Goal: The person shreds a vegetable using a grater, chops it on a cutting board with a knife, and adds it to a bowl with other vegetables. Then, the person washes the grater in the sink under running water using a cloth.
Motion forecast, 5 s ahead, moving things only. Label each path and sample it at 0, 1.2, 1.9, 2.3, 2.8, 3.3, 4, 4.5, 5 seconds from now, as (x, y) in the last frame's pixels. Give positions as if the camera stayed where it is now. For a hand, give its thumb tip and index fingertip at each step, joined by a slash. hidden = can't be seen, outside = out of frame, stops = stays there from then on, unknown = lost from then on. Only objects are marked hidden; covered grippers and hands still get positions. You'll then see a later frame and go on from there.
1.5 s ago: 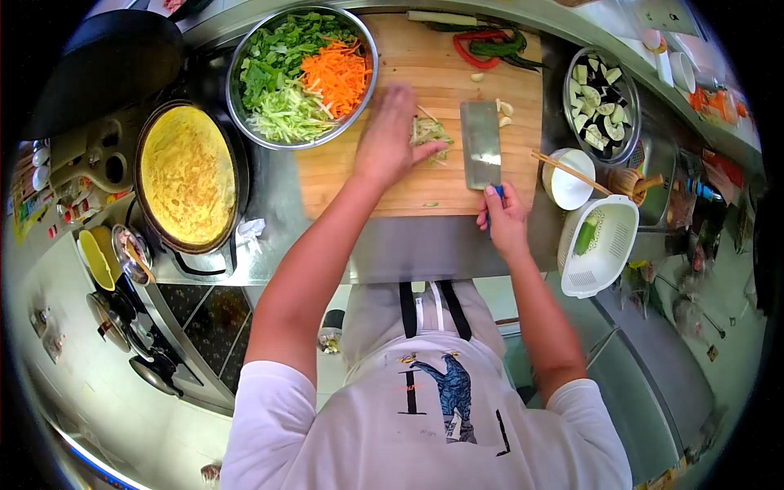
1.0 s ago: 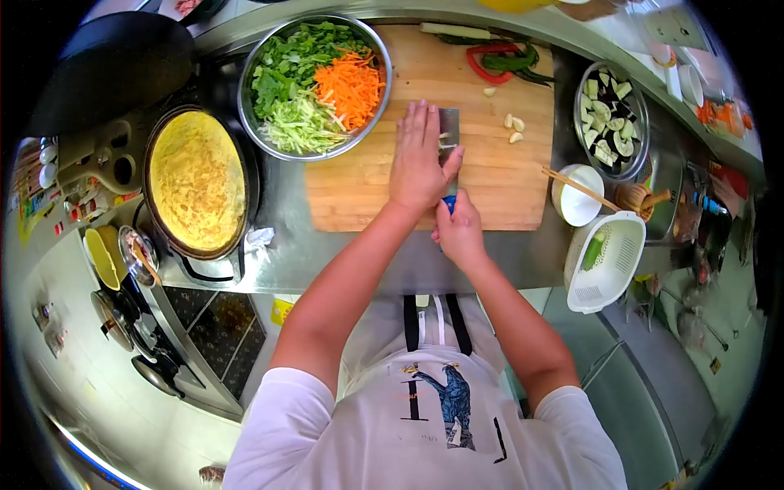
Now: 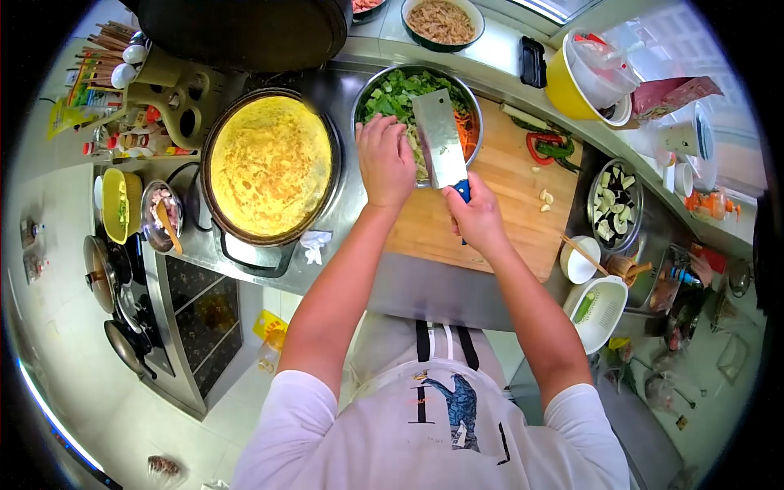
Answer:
cleaver with blue handle: (445, 153) (493, 280) (470, 247) (445, 184) (502, 189) (496, 204) (498, 214) stops
green cucumber piece: (584, 307) (584, 307) (584, 307) (584, 307) (584, 307) (584, 307) (585, 302) (610, 332) (620, 340)
left hand: (406, 137)/(403, 128) (476, 236)/(469, 203) (466, 237)/(465, 232) (446, 177)/(436, 172) (374, 211)/(376, 205) (396, 256)/(394, 255) (475, 283)/(468, 283) (574, 318)/(557, 314) (574, 321)/(556, 319)
right hand: (446, 191)/(449, 189) (490, 300)/(486, 306) (459, 267)/(456, 276) (447, 226)/(450, 236) (493, 225)/(496, 227) (506, 242)/(513, 228) (576, 304)/(593, 304) (616, 337)/(612, 318) (628, 348)/(622, 328)

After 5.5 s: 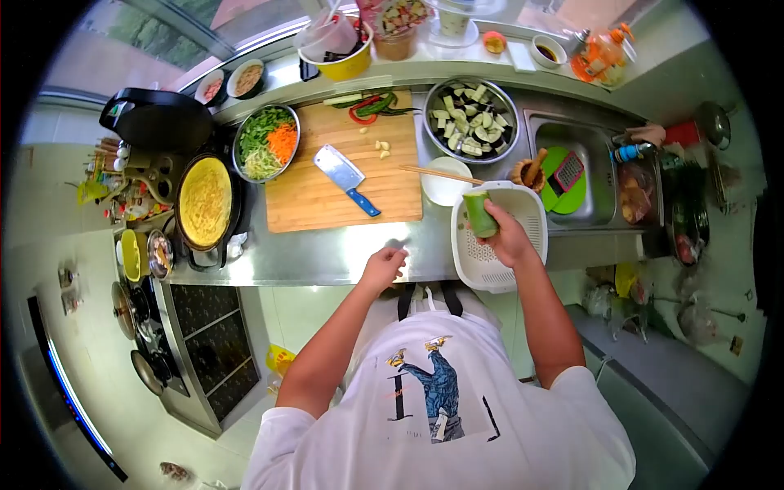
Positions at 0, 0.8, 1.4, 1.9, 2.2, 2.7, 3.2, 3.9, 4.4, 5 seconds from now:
green cucumber piece: (480, 212) (331, 106) (306, 109) stops
left hand: (404, 251)/(405, 258) (361, 307)/(365, 311) (348, 309)/(351, 311) (395, 267)/(392, 269) (446, 258)/(441, 258) (579, 261)/(576, 258) (576, 192)/(569, 193) (576, 176)/(574, 176) (576, 168)/(574, 171) (572, 153)/(580, 156)
right hand: (489, 202)/(474, 206) (323, 120)/(334, 102) (316, 132)/(327, 112) (518, 254)/(518, 255) (557, 256)/(556, 258) (605, 224)/(605, 225) (641, 153)/(641, 143) (583, 174)/(579, 177) (589, 161)/(584, 164) (595, 169)/(597, 159)

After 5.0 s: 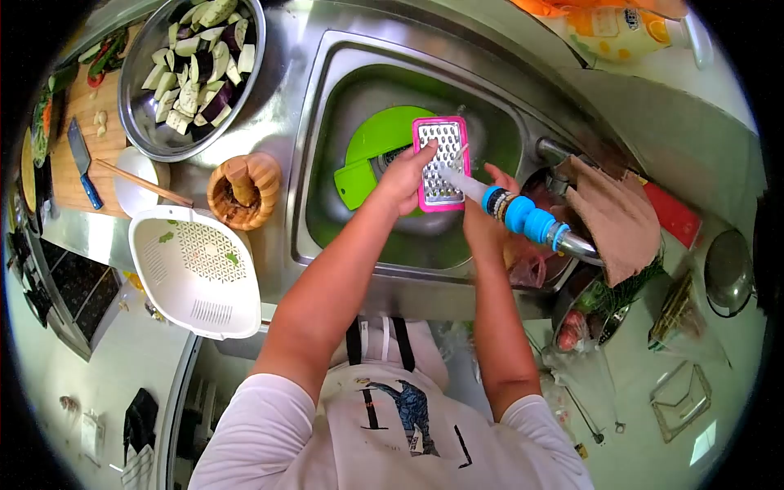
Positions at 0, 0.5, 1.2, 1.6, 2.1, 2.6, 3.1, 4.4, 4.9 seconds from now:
pink-framed metal grater insert: (441, 163) (439, 158) (443, 159) (432, 139) (434, 159) (428, 160) (432, 161) (466, 164) (478, 166)
round green grater holder: (392, 153) (392, 153) (392, 153) (392, 153) (392, 153) (392, 153) (392, 153) (413, 173) (422, 192)
left hand: (431, 137)/(451, 146) (453, 151)/(446, 144) (404, 126)/(406, 138) (436, 138)/(433, 134) (421, 149)/(429, 154) (420, 159)/(423, 153) (414, 153)/(425, 161) (387, 184)/(381, 191) (373, 207)/(374, 209)
right hand: (468, 184)/(482, 169) (449, 182)/(449, 183) (457, 186)/(454, 185) (449, 162)/(444, 166) (444, 158)/(435, 159) (432, 166)/(427, 156) (435, 166)/(429, 169) (471, 172)/(473, 168) (490, 173)/(487, 171)

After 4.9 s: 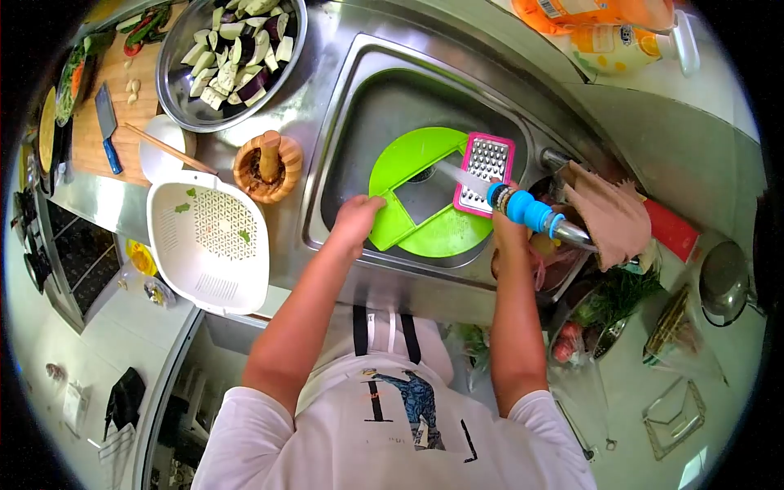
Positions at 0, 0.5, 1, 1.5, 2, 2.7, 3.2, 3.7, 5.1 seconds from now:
pink-framed metal grater insert: (485, 174) (487, 187) (511, 195) (505, 184) (510, 180) (530, 184) (533, 177) (507, 176) (500, 203)
round green grater holder: (431, 192) (426, 221) (447, 205) (447, 188) (448, 191) (465, 188) (468, 170) (435, 186) (441, 196)
left hand: (385, 201)/(385, 204) (378, 241)/(384, 233) (418, 187)/(385, 172) (470, 144)/(431, 122) (466, 147)/(439, 127) (409, 158)/(416, 168) (423, 157)/(411, 165) (428, 141)/(406, 124) (444, 166)/(446, 148)
right hand: (496, 180)/(494, 178) (499, 194)/(500, 193) (513, 214)/(518, 217) (507, 206)/(515, 196) (505, 200)/(520, 185) (529, 207)/(531, 204) (527, 197)/(523, 191) (501, 202)/(501, 197) (501, 214)/(508, 208)

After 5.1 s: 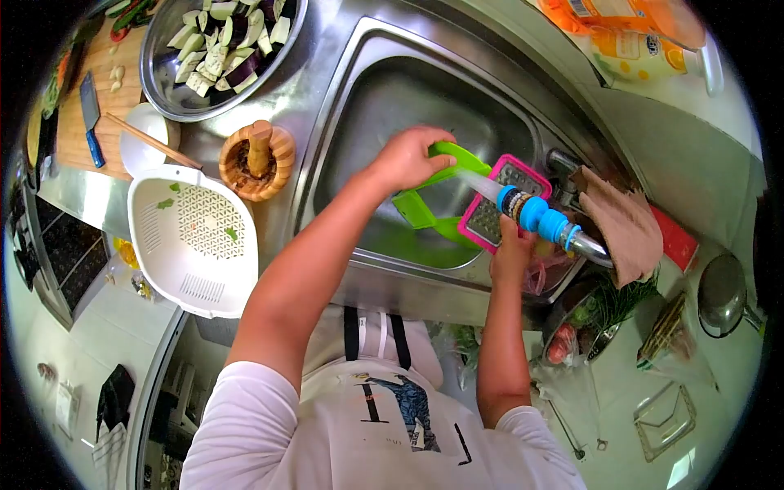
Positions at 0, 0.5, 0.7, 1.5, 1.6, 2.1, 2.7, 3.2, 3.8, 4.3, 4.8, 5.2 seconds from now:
pink-framed metal grater insert: (503, 203) (501, 205) (500, 194) (494, 181) (497, 193) (501, 214) (493, 169) (470, 159) (461, 157) (456, 140) (478, 160) (471, 161)
round green grater holder: (443, 195) (437, 192) (433, 189) (427, 187) (430, 188) (447, 194) (418, 171) (410, 179) (400, 182) (400, 185) (401, 185) (395, 180)
left hand: (448, 162)/(451, 144) (438, 169)/(443, 152) (434, 164)/(437, 147) (429, 165)/(427, 142) (435, 172)/(433, 149) (457, 181)/(456, 162) (392, 147)/(378, 146) (374, 156)/(370, 161) (362, 156)/(358, 165) (368, 160)/(364, 165) (368, 160)/(368, 168) (365, 157)/(362, 160)
right hand: (505, 215)/(511, 209) (502, 218)/(513, 207) (499, 209)/(510, 200) (493, 203)/(499, 197) (494, 210)/(503, 200) (508, 222)/(515, 209) (481, 188)/(486, 189) (471, 173)/(474, 167) (455, 165)/(463, 161) (460, 149)/(462, 142) (470, 168)/(458, 156) (458, 167)/(428, 158)

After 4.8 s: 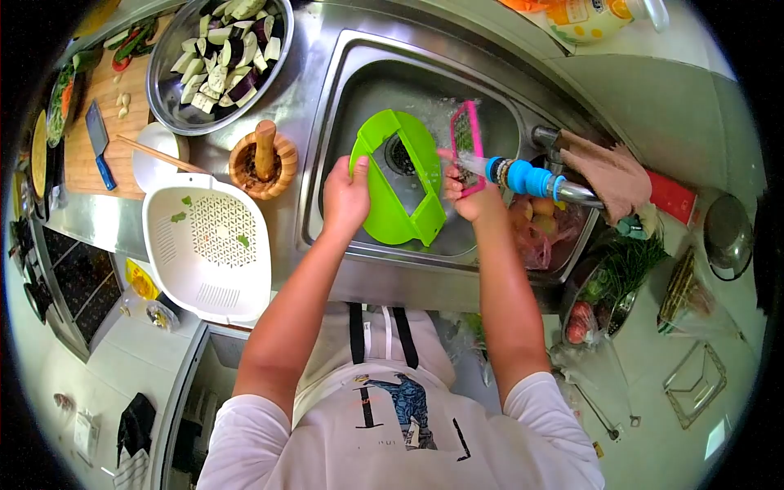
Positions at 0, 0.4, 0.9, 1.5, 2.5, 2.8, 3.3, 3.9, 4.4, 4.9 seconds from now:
pink-framed metal grater insert: (467, 147) (458, 146) (472, 153) (462, 180) (470, 174) (473, 172) (453, 153) (450, 164) (486, 185) (404, 192)
round green grater holder: (397, 176) (391, 172) (396, 150) (447, 169) (462, 169) (465, 159) (416, 152) (431, 171) (471, 179) (427, 182)
left hand: (364, 157)/(365, 165) (361, 154)/(359, 159) (357, 134)/(360, 142) (471, 218)/(476, 201) (483, 187)/(481, 143) (409, 135)/(387, 119) (374, 168)/(362, 157) (403, 226)/(429, 200) (408, 158)/(419, 161) (381, 184)/(394, 177)
right hand: (461, 155)/(448, 146) (448, 153)/(418, 148) (477, 164)/(487, 153) (484, 184)/(485, 179) (502, 203)/(499, 199) (506, 201)/(501, 200) (480, 147)/(470, 153) (483, 176)/(484, 173) (499, 220)/(514, 206) (493, 199)/(497, 193)

